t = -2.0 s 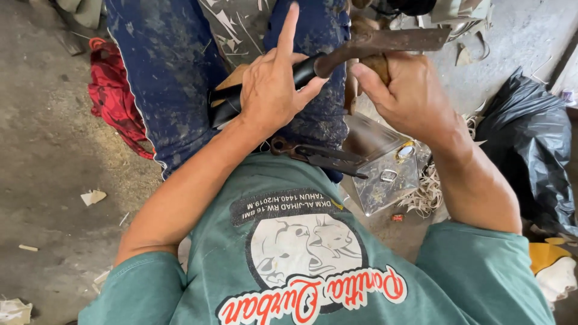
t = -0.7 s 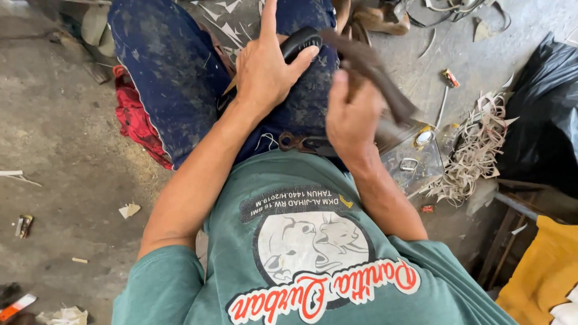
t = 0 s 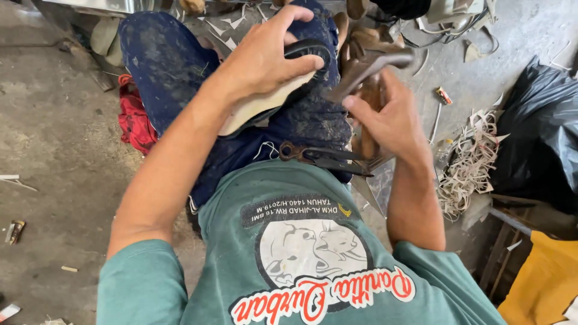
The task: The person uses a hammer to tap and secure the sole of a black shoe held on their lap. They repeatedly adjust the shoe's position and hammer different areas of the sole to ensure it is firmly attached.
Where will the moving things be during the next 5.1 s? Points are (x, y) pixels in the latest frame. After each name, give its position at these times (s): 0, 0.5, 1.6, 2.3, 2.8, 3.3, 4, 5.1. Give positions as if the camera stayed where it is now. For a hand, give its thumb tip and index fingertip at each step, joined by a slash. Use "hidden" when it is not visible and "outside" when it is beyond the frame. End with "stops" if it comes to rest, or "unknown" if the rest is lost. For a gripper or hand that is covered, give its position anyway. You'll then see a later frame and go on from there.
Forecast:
black leather shoe on wooden last: (275, 90) (264, 78) (261, 81) (279, 80) (268, 87) (259, 87) (268, 85) (266, 87)
cobbler's hammer with wooden handle: (370, 79) (493, 44) (367, 49) (387, 89) (389, 90) (355, 84) (413, 54) (359, 77)
left hand: (317, 59)/(306, 12) (307, 84)/(272, 37) (310, 84)/(275, 40) (313, 90)/(310, 53) (322, 80)/(296, 62) (320, 79)/(293, 62) (327, 76)/(300, 62) (325, 77)/(297, 68)
right hand: (351, 89)/(355, 85) (449, 59)/(422, 68) (353, 62)/(358, 80) (372, 95)/(369, 112) (365, 99)/(364, 101) (334, 84)/(339, 81) (391, 62)/(406, 84) (348, 83)/(353, 72)

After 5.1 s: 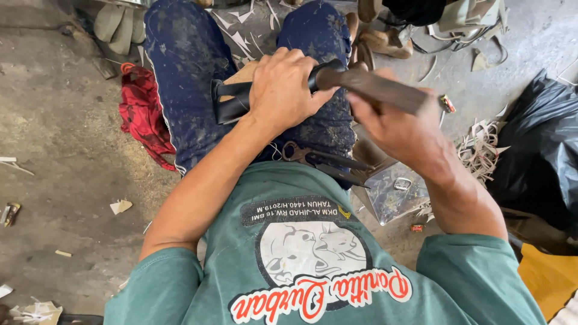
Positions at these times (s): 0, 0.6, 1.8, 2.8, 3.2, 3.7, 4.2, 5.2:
cobbler's hammer with wooden handle: (372, 90) (363, 88) (378, 79) (420, 93) (378, 84) (368, 93) (395, 82) (414, 64)
left hand: (336, 86)/(308, 73) (336, 84)/(307, 75) (337, 87)/(311, 67) (338, 92)/(325, 72) stops
right hand: (360, 96)/(366, 84) (345, 94)/(349, 84) (350, 81)/(373, 78) (379, 96)/(395, 84) (360, 91)/(375, 85) (361, 93)/(370, 91) (378, 81)/(383, 84) (381, 69)/(380, 69)

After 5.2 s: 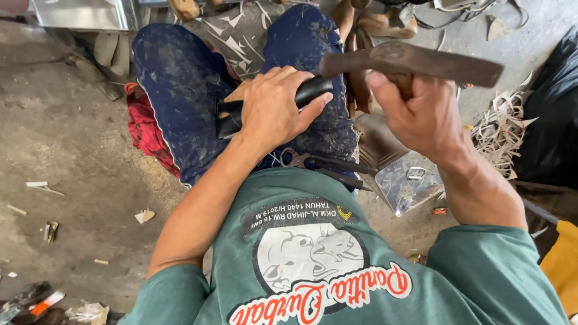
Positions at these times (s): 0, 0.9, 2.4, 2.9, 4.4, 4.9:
black leather shoe on wooden last: (274, 104) (278, 132) (260, 138) (256, 137) (267, 104) (264, 100)
cobbler's hammer with wooden handle: (402, 68) (403, 147) (358, 135) (355, 119) (413, 71) (401, 22)
left hand: (328, 100)/(313, 83) (311, 143)/(303, 115) (287, 146)/(280, 119) (279, 145)/(276, 117) (260, 124)/(241, 102) (274, 161)/(261, 146)
right hand: (367, 78)/(368, 76) (352, 153)/(375, 136) (339, 138)/(346, 128) (331, 130)/(333, 112) (390, 75)/(381, 87) (382, 6)/(399, 41)

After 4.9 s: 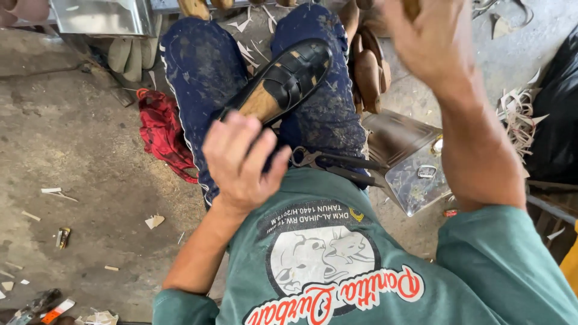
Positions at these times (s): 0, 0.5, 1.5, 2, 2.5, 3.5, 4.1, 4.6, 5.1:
black leather shoe on wooden last: (275, 88) (235, 83) (250, 78) (250, 84) (212, 105) (251, 124) (275, 108) (285, 97) (282, 104)
metal lasting pincers: (336, 165) (336, 165) (336, 165) (336, 165) (336, 165) (336, 165) (373, 147) (315, 62) (334, 81)
left hand: (286, 148)/(273, 134) (208, 109)/(214, 70) (209, 73)/(262, 60) (210, 72)/(263, 59) (190, 140)/(231, 72) (238, 147)/(259, 96) (262, 154)/(309, 147) (270, 103)/(254, 83) (291, 119)/(245, 53)
right hand: outside/(409, 26) outside (310, 49)/(310, 31) (312, 88)/(307, 72) (340, 86)/(334, 74) (331, 91)/(322, 82) (382, 146)/(357, 133) (297, 93)/(311, 57) (325, 104)/(323, 90)

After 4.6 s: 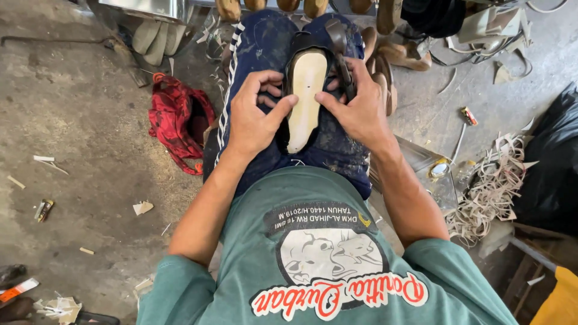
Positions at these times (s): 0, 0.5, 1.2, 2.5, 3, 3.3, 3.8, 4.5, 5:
black leather shoe on wooden last: (306, 93) (305, 96) (329, 112) (299, 142) (304, 121) (304, 117) (290, 92) (305, 95) (291, 82)
metal lasting pincers: (343, 61) (361, 77) (363, 175) (362, 162) (382, 140) (354, 87) (340, 118) (333, 136) (313, 106)
left hand: (292, 95)/(280, 75) (313, 110)/(281, 42) (318, 135)/(322, 68) (308, 156)/(270, 97) (292, 65)/(290, 75) (296, 76)/(280, 43) (278, 26)/(290, 31) (310, 47)/(319, 65) (291, 34)/(293, 46)
right hand: (318, 92)/(335, 61) (343, 104)/(343, 92) (363, 192)/(353, 196) (367, 182)/(369, 182) (373, 149)/(361, 148) (327, 126)/(342, 105) (336, 134)/(326, 134) (328, 146)/(326, 154) (309, 117)/(309, 106)

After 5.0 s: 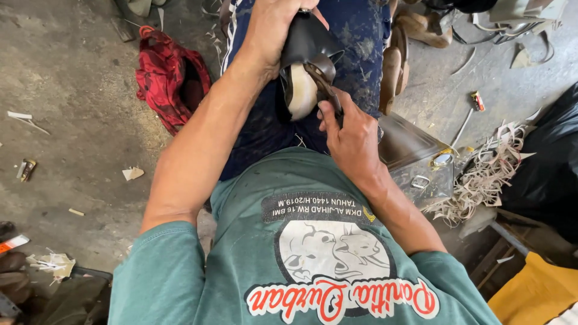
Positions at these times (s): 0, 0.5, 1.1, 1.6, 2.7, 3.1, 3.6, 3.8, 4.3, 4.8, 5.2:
black leather shoe on wooden last: (307, 63) (309, 65) (305, 77) (306, 60) (309, 51) (302, 51) (298, 50) (302, 47) (310, 50) (320, 52) (333, 53)
metal lasting pincers: (327, 90) (334, 104) (343, 151) (355, 159) stops
black leather shoe on wooden last: hidden hidden hidden hidden (406, 134) (408, 132) (425, 121) (443, 115) (458, 112) (464, 106) (544, 151)
left hand: (313, 4)/(313, 18) (314, 50)/outside (314, 62)/(279, 3) (370, 82)/(389, 27) (353, 92)/(389, 19) (355, 93)/(387, 14) (367, 80)/(379, 31) (366, 61)/(362, 52) (354, 69)/(350, 71) (379, 86)/(357, 70) (356, 33)/outside
right hand: (324, 105)/(324, 92) (333, 117)/(337, 133) (352, 171)/(357, 143) unknown

